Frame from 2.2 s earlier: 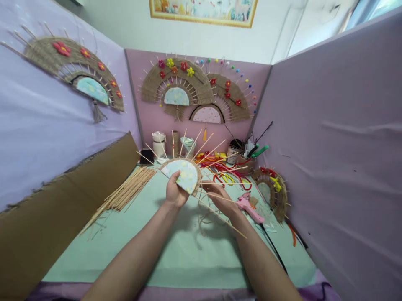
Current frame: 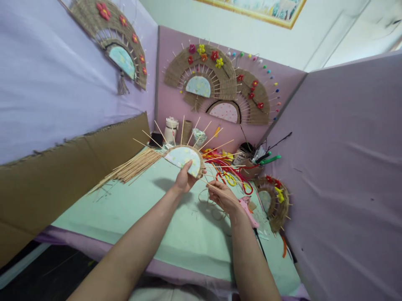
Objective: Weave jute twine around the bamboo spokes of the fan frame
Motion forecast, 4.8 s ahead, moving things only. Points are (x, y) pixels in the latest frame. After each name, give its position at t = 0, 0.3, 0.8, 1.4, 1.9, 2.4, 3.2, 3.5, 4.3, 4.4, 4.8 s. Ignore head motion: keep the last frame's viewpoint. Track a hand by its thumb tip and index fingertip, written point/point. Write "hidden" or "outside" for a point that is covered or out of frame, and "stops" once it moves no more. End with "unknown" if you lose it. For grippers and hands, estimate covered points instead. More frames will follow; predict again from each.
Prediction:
semicircular fan frame with bamboo spokes: (187, 158) (181, 156) (176, 155) (174, 156) (181, 158) (191, 163) (186, 160) (183, 159) (190, 162) (189, 162) (202, 170)
length of jute twine: (214, 203) (217, 205) (219, 207) (206, 200) (209, 183) (202, 204) (213, 207) (217, 205) (219, 205) (219, 205) (221, 211)
left hand: (193, 160)/(199, 162) (189, 158)/(194, 157) (186, 156)/(188, 154) (184, 156)/(187, 155) (188, 158)/(192, 158) (200, 167)/(203, 166) (195, 165)/(197, 164) (193, 164)/(195, 162) (197, 167)/(199, 167) (196, 167)/(199, 167) (205, 180)/(210, 179)
right hand: (209, 185)/(209, 186) (221, 185)/(222, 186) (237, 191)/(237, 195) (201, 197)/(201, 202) (198, 194)/(199, 199) (207, 183)/(205, 184) (224, 176)/(224, 178) (238, 175)/(237, 181) (247, 174)/(247, 180) (248, 174)/(248, 180) (233, 175)/(233, 177)

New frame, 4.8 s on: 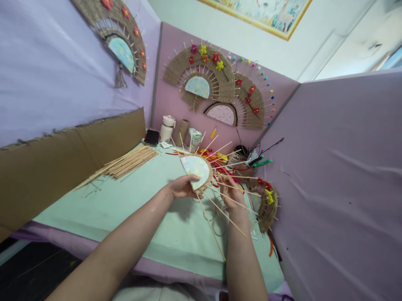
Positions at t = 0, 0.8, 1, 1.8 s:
semicircular fan frame with bamboo spokes: (197, 170) (195, 168) (187, 161) (188, 162)
left hand: (200, 179)/(205, 179) (196, 179)/(203, 177) (191, 170)/(197, 168) (190, 170)/(197, 168)
right hand: (227, 176)/(227, 177) (230, 175)/(229, 176) (230, 176)/(230, 180) (246, 176)/(247, 178)

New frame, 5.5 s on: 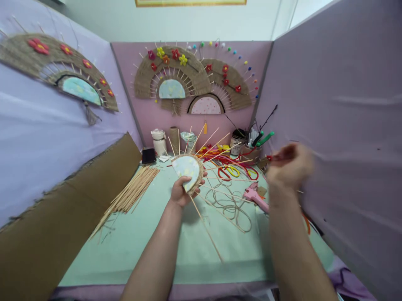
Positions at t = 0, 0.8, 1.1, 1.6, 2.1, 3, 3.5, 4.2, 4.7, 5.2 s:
semicircular fan frame with bamboo spokes: (188, 171) (191, 176) (182, 177) (177, 177) (185, 182) (200, 193) (193, 186) (195, 185) (197, 187) (208, 200)
length of jute twine: hidden (228, 203) (227, 203) (228, 204) (226, 203) (230, 207) (230, 206) (235, 207) (234, 207) (233, 211)
left hand: (191, 179)/(201, 169) (193, 187)/(202, 177) (185, 187)/(192, 178) (181, 183)/(188, 175) (184, 192)/(198, 184) (195, 207)/(212, 189) (191, 199)/(203, 176) (192, 196)/(205, 180) (192, 199)/(207, 184) (200, 215)/(219, 200)

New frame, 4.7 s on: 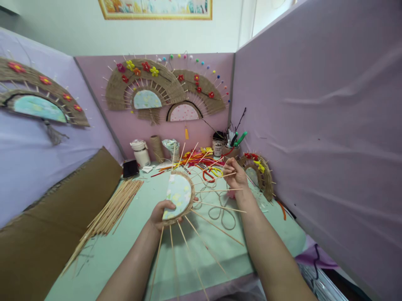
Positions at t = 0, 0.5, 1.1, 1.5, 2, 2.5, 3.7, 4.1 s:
semicircular fan frame with bamboo spokes: (180, 195) (191, 205) (192, 207) (188, 214) (186, 214) (184, 216) (185, 223) (186, 224)
left hand: (175, 208)/(190, 190) (184, 223)/(202, 204) (183, 194)/(198, 194) (183, 196)/(196, 196) (184, 201)/(194, 201) (184, 202)/(199, 201) (186, 207)/(203, 201) (186, 209)/(204, 202)
right hand: (230, 160)/(233, 159) (205, 171)/(209, 168) (203, 171)/(207, 169) (198, 176)/(201, 173) (216, 164)/(217, 165) (225, 160)/(227, 159) (198, 178)/(201, 175) (217, 163)/(220, 166)

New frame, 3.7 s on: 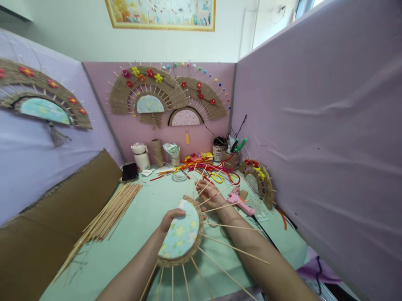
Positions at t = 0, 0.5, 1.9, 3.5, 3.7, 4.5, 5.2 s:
semicircular fan frame with bamboo spokes: (184, 231) (184, 231) (187, 235) (192, 236) (193, 235) (195, 238) (177, 219)
length of jute twine: (213, 220) (217, 216) hidden hidden hidden (219, 216) (214, 211)
left hand: (185, 213)/(203, 208) (185, 216)/(203, 209) (188, 207)/(197, 212) (190, 200)/(204, 202) (191, 200)/(204, 203) (198, 206)/(200, 204) (177, 192)/(176, 191)
right hand: (198, 184)/(201, 181) (218, 170)/(221, 172) unknown

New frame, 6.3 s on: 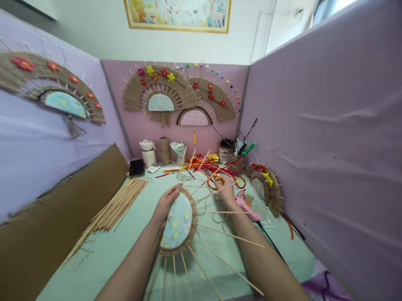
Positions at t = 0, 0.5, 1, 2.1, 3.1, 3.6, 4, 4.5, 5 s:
semicircular fan frame with bamboo spokes: (179, 221) (176, 216) (174, 220) (183, 235) (180, 217) (184, 220) (184, 221) (187, 227) (180, 221)
length of jute twine: (217, 212) (214, 214) (215, 216) (218, 206) (212, 211) (209, 216) (210, 219) stops
left hand: (181, 191)/(181, 185) (175, 189)/(174, 182) (174, 191)/(175, 184) (190, 204)/(191, 198) (175, 191)/(174, 183) (179, 193)/(178, 187) (179, 193)/(177, 187) (186, 198)/(189, 194) (179, 194)/(181, 187)
right hand: (214, 181)/(215, 181) (209, 185)/(210, 186) (217, 175)/(220, 178) (238, 167)/(237, 171) (202, 183)/(201, 183) (188, 201)/(187, 196) (189, 198)/(189, 197) (188, 199)/(189, 199) (190, 196)/(190, 197)

